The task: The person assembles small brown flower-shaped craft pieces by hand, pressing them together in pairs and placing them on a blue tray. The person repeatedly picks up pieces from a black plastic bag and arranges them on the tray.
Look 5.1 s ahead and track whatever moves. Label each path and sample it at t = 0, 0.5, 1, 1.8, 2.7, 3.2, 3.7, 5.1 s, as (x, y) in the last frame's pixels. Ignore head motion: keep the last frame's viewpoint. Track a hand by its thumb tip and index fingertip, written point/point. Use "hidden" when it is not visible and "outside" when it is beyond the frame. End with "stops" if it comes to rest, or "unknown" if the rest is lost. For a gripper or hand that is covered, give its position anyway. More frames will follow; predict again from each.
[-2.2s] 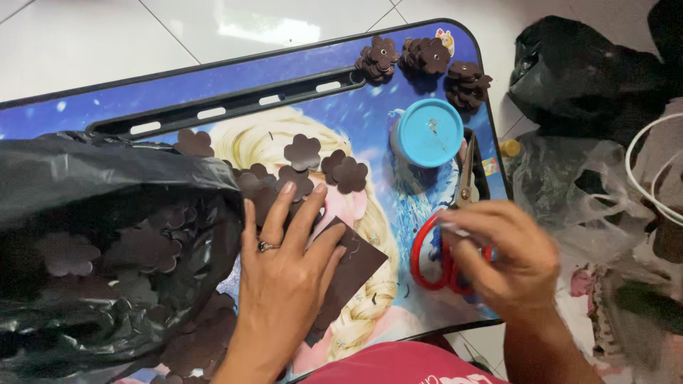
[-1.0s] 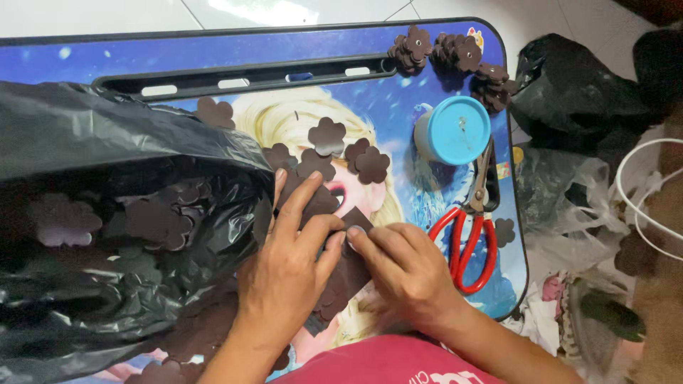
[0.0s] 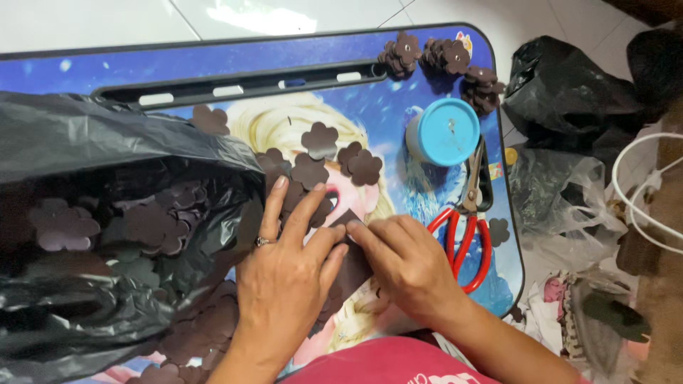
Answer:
brown rectangular sheet: (350, 261) (354, 254) (336, 263) (346, 254) (347, 258) (336, 259) (346, 258) (354, 254)
small white wad of cloth: (353, 226) (389, 254) (385, 256) (394, 247) (436, 202) (341, 248) (372, 251) (388, 255)
left hand: (342, 249)/(339, 236) (350, 240)/(345, 233) (291, 258)/(287, 232) (334, 269)/(330, 260) (344, 262)/(342, 239) (337, 266)/(327, 218) (341, 263)/(348, 233) (342, 256)/(351, 231)
right hand: (370, 251)/(356, 222) (397, 270)/(392, 250) (394, 263)/(385, 247) (397, 257)/(390, 237) (422, 208)/(430, 191) (358, 268)/(344, 239) (382, 272)/(370, 244) (399, 271)/(392, 249)

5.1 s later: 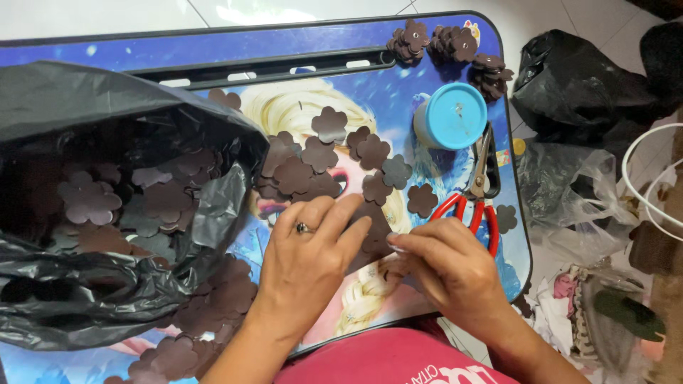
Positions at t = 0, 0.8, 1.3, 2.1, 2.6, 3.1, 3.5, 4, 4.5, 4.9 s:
brown rectangular sheet: (363, 241) (337, 238) (337, 234) (349, 242) (313, 262) (323, 268) (337, 257) (339, 256) (331, 250) (307, 257)
small white wad of cloth: (396, 244) (373, 211) (381, 229) (420, 206) (314, 243) (310, 230) (357, 224) (359, 247) (385, 253) (395, 267)
left hand: (350, 244)/(360, 219) (353, 281)/(356, 247) (355, 265)/(351, 258) (314, 221)/(313, 185) (318, 266)/(293, 246) (321, 270)/(312, 247) (325, 269)/(318, 246) (323, 269)/(317, 247) (321, 238)/(318, 223) (385, 187)/(388, 167)
right hand: (406, 260)/(400, 237) (378, 222)/(372, 207) (390, 236)/(384, 221) (424, 214)/(426, 202) (338, 249)/(323, 230) (325, 240)/(312, 224) (365, 232)/(355, 218) (372, 263)/(356, 246) (394, 266)/(388, 248) (399, 275)/(397, 259)

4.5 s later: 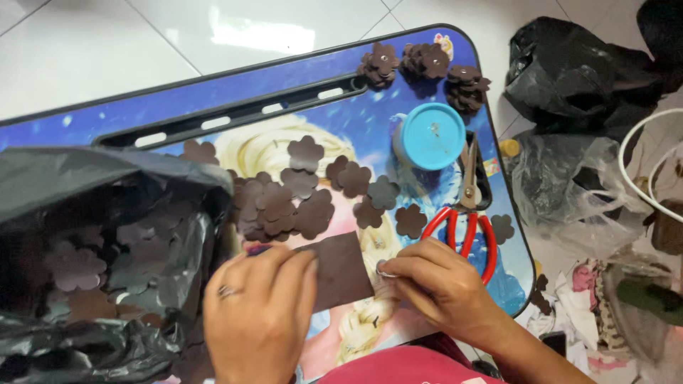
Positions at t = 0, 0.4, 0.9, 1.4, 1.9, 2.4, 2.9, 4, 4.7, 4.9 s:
brown rectangular sheet: (329, 273) (306, 283) (327, 301) (315, 297) (321, 292) (320, 291) (324, 289) (335, 298) stops
small white wad of cloth: (384, 270) (395, 283) (388, 257) (343, 276) (366, 259) (354, 286) (359, 277) (343, 286) (357, 298) (364, 284)
left hand: (316, 265)/(310, 251) (376, 204)/(376, 185) (330, 306)/(325, 274) (349, 324)/(336, 305) (348, 313)/(342, 296) (344, 313)/(342, 293) (341, 308)/(342, 291) (348, 262)/(337, 241) stops
right hand: (395, 283)/(386, 266) (401, 290)/(396, 275) (397, 268)/(389, 252) (358, 285)/(344, 269) (375, 270)/(365, 256) (378, 295)/(366, 279) (377, 287)/(362, 272) (366, 304)/(342, 286) (383, 322)/(357, 291) (384, 305)/(365, 283)

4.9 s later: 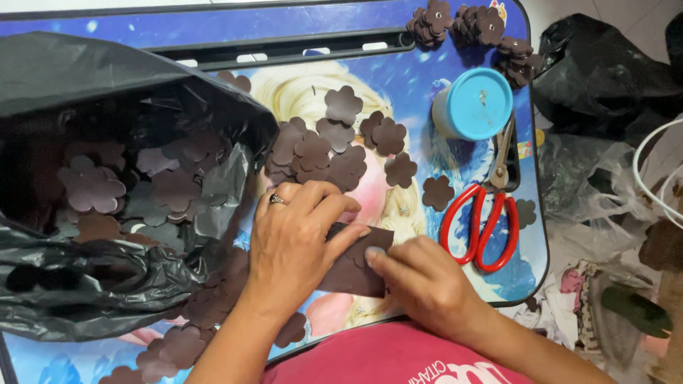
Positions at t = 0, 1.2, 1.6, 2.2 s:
small white wad of cloth: (374, 255) (366, 270) (356, 222) (334, 230)
left hand: (363, 230)/(351, 211) (303, 203)/(310, 186) (318, 267)/(302, 230) (316, 295)/(300, 238)
right hand: (391, 278)/(376, 253) (383, 287)/(368, 268) (368, 235)/(357, 218) (342, 239)/(337, 225)

